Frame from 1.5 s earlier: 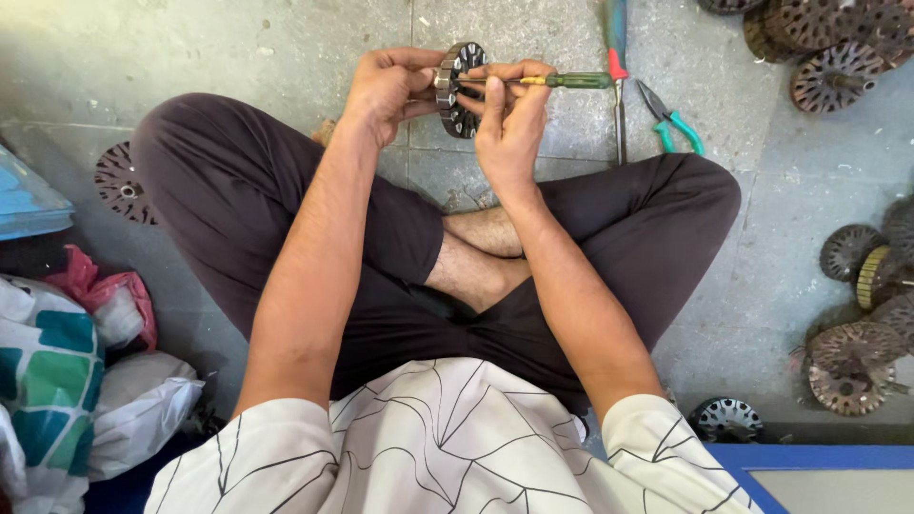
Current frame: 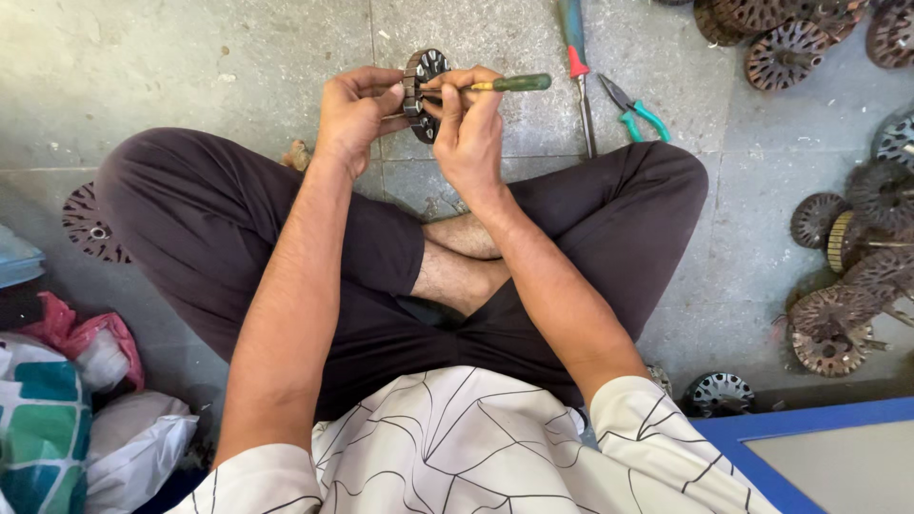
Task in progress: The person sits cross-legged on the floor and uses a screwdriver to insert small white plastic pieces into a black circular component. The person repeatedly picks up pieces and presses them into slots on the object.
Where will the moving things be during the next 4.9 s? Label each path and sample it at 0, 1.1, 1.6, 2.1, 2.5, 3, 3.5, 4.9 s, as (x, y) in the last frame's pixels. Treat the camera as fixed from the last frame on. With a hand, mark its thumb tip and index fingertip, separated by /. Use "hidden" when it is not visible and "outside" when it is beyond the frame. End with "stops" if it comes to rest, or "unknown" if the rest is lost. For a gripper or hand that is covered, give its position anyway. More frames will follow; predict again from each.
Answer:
black slotted circular stator: (426, 94) (426, 93) (426, 105) (423, 108) (426, 108) (425, 110) (424, 102) (428, 113)
green-handled screwdriver: (483, 87) (510, 78) (419, 83) (416, 78) (415, 113) (430, 106) (440, 77) (455, 83)
left hand: (399, 89)/(403, 78) (389, 74)/(395, 62) (407, 96)/(405, 86) (404, 104)/(404, 90) (403, 104)/(402, 90) (392, 91)/(398, 91) (393, 77)/(406, 69) (400, 87)/(410, 85)
right hand: (446, 87)/(456, 77) (466, 75)/(478, 63) (421, 90)/(423, 77) (421, 88)/(428, 85) (422, 108)/(424, 110) (430, 122)/(434, 101) (431, 83)/(434, 78) (433, 85)/(434, 75)

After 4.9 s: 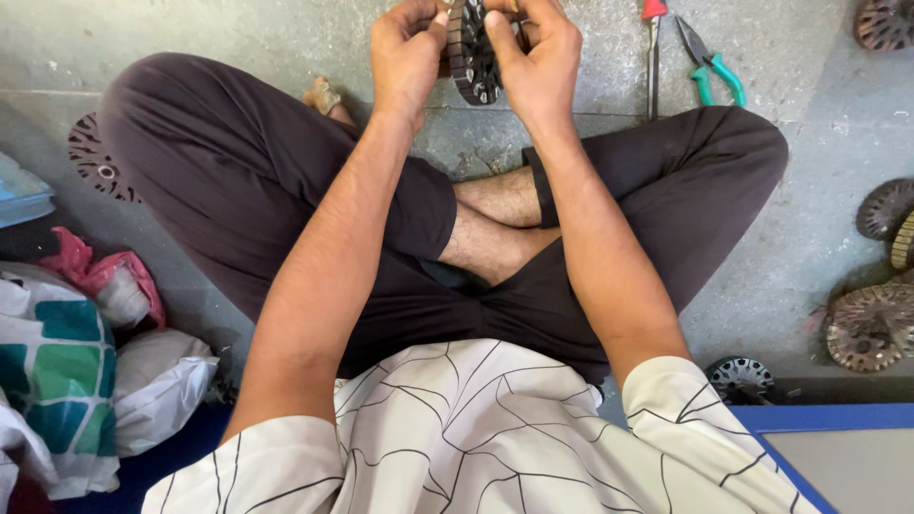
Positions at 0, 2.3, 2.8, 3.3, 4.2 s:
green-handled screwdriver: (511, 14) (591, 33) (571, 31) (579, 19) (571, 48)
right hand: (486, 15)/(487, 2) (518, 22)/(550, 1) (505, 19)/(519, 31) (506, 16)/(531, 7) (498, 36)/(519, 33)

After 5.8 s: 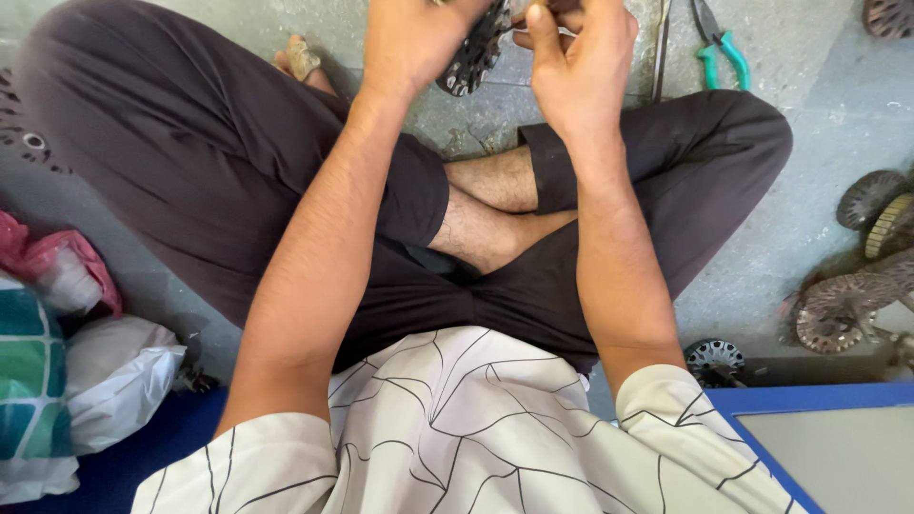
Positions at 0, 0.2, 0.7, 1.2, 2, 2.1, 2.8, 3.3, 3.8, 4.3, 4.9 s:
black slotted circular stator: hidden (477, 45) (486, 23) (485, 15) (478, 19) (476, 16) (477, 11) stops
green-handled screwdriver: (540, 6) outside (517, 63) (537, 46) (520, 83) (513, 98) (505, 101) (503, 100) (542, 51) (516, 50) (532, 50)
right hand: (533, 2)/outside outside outside outside (502, 1)/outside (502, 20)/outside (505, 38)/outside (503, 22)/outside outside outside outside

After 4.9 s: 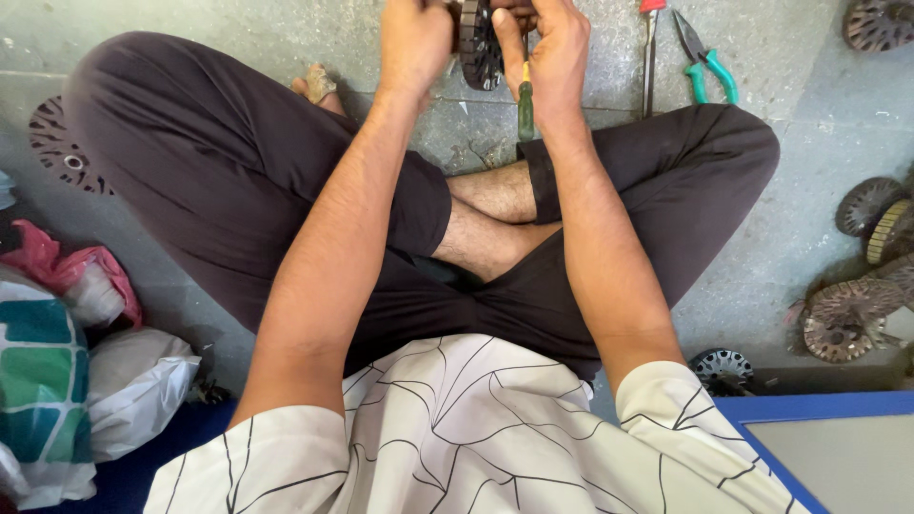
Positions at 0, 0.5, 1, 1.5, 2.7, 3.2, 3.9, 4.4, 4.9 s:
green-handled screwdriver: (526, 71) (529, 51) (529, 35) (508, 65) (552, 51) (535, 56) (535, 61) (532, 63) (491, 123)
left hand: outside (449, 5)/outside outside (464, 4)/outside (448, 3)/(457, 6) (456, 5)/outside (445, 13)/(450, 6) (445, 20)/outside outside
right hand: (497, 9)/outside outside outside (498, 2)/(503, 1) (492, 7)/outside (492, 7)/outside (490, 14)/(497, 6) (490, 8)/outside (467, 55)/outside

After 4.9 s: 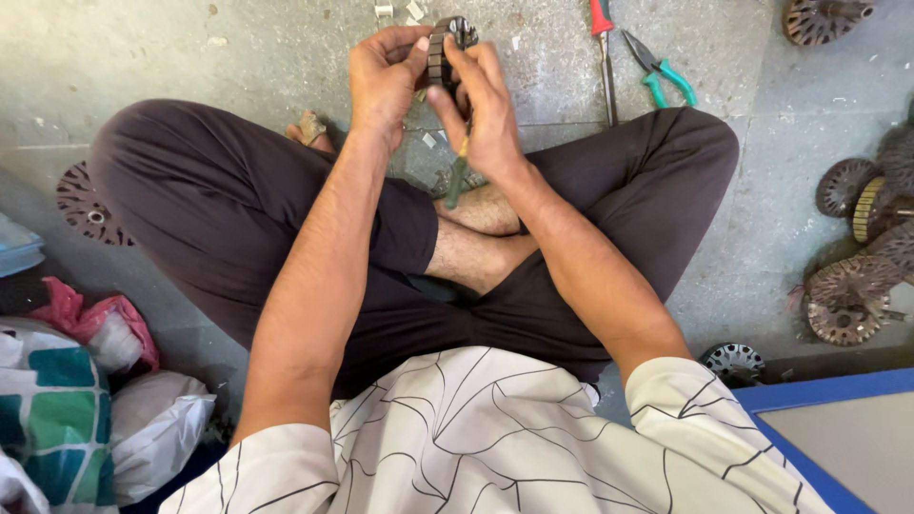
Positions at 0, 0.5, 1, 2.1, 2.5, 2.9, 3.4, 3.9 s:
green-handled screwdriver: (464, 146) (460, 144) (430, 138) (442, 122) (479, 84) (460, 73) (466, 72) (460, 93)
left hand: (427, 40)/(432, 32) (425, 37)/(432, 36) (423, 43)/(436, 32) (418, 32)/(424, 36) (409, 73)/(417, 58) (438, 30)/(451, 24) (450, 51)/(453, 27) (444, 56)/(448, 40)
right hand: (435, 89)/(446, 40) (437, 100)/(446, 39) (425, 103)/(454, 46) (426, 101)/(462, 48) (469, 59)/(482, 40) (463, 40)/(471, 36) (477, 44)/(484, 33) (470, 59)/(478, 42)

